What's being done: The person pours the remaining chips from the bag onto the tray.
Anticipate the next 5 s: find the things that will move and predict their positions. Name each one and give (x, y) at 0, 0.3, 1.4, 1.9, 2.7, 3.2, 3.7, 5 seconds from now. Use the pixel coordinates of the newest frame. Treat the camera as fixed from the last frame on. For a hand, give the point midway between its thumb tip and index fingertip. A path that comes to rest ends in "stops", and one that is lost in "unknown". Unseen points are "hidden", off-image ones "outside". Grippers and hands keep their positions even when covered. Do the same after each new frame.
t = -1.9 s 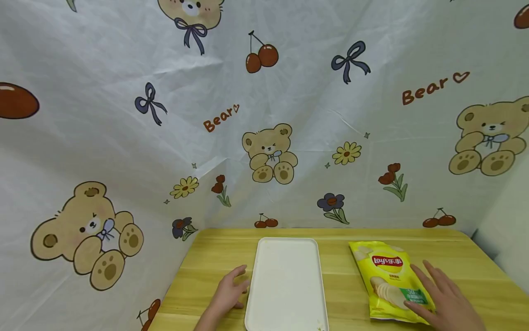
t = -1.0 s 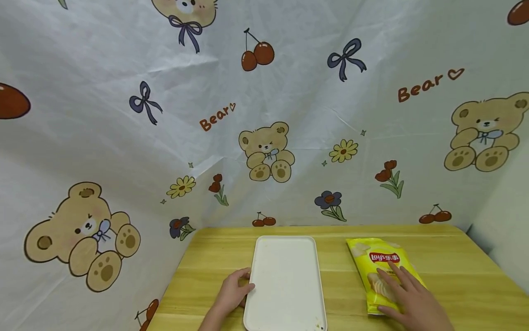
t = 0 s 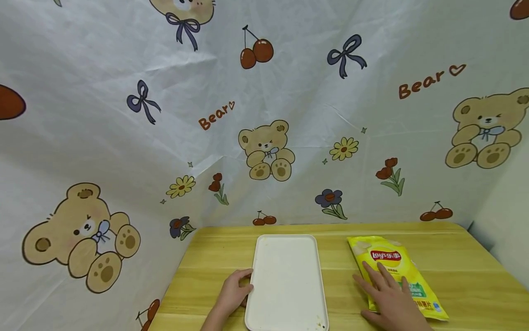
yellow Lay's chip bag: (393, 275) (393, 275) (390, 273) (390, 272) (388, 269) (381, 267) (369, 264) (341, 266)
right hand: (359, 297) (359, 299) (368, 307) (370, 307) (370, 306) (366, 306) (354, 305) (332, 308)

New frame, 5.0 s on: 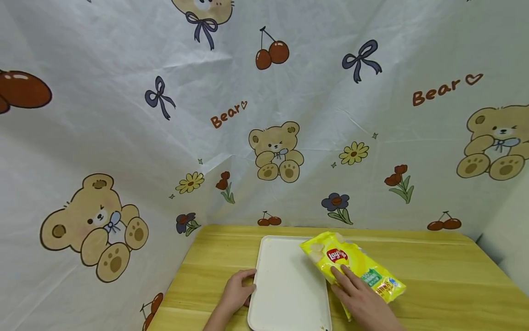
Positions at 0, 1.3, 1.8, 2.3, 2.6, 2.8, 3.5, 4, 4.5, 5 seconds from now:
yellow Lay's chip bag: (350, 269) (325, 271) (317, 270) (309, 271) (305, 271) (301, 272) (293, 270) (294, 264) stops
right hand: (337, 312) (315, 314) (309, 314) (303, 315) (299, 315) (297, 312) (309, 292) (312, 288) (313, 283) (313, 280)

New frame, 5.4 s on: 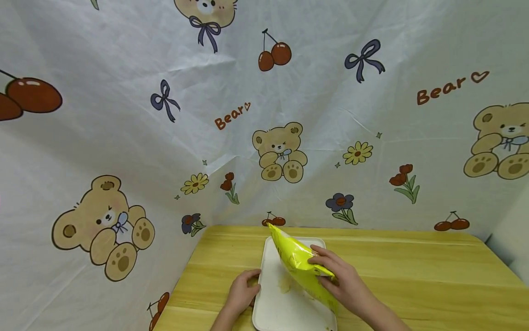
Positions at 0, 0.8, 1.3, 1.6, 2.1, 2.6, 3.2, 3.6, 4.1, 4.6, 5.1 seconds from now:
yellow Lay's chip bag: (303, 263) (307, 261) (306, 260) (306, 260) (306, 259) (307, 255) (306, 254) (307, 254) (307, 247) (306, 247) (310, 258)
right hand: (316, 276) (318, 264) (316, 258) (315, 256) (313, 253) (313, 248) (312, 247) (312, 243) (313, 238) stops

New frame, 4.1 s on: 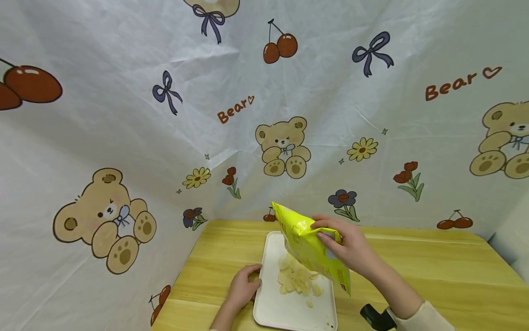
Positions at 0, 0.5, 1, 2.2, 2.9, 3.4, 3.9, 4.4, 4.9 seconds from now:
yellow Lay's chip bag: (310, 245) (310, 244) (313, 255) (314, 250) (316, 253) (322, 254) (331, 254) (342, 254) (354, 253)
right hand: (316, 236) (316, 235) (317, 235) (321, 229) (322, 231) (328, 228) (339, 232) (350, 231) (361, 231)

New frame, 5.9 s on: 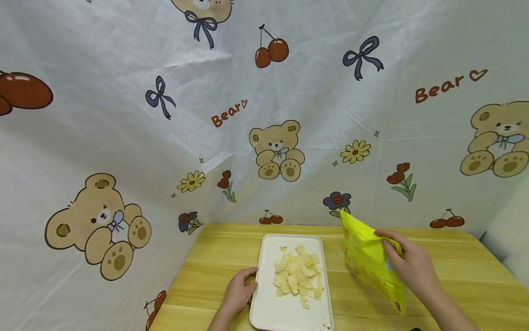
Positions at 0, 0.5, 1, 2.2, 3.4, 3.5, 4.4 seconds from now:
yellow Lay's chip bag: (373, 259) (381, 262) (389, 263) (390, 259) (402, 287) stops
right hand: (383, 237) (392, 243) (398, 247) (395, 271) (372, 298) stops

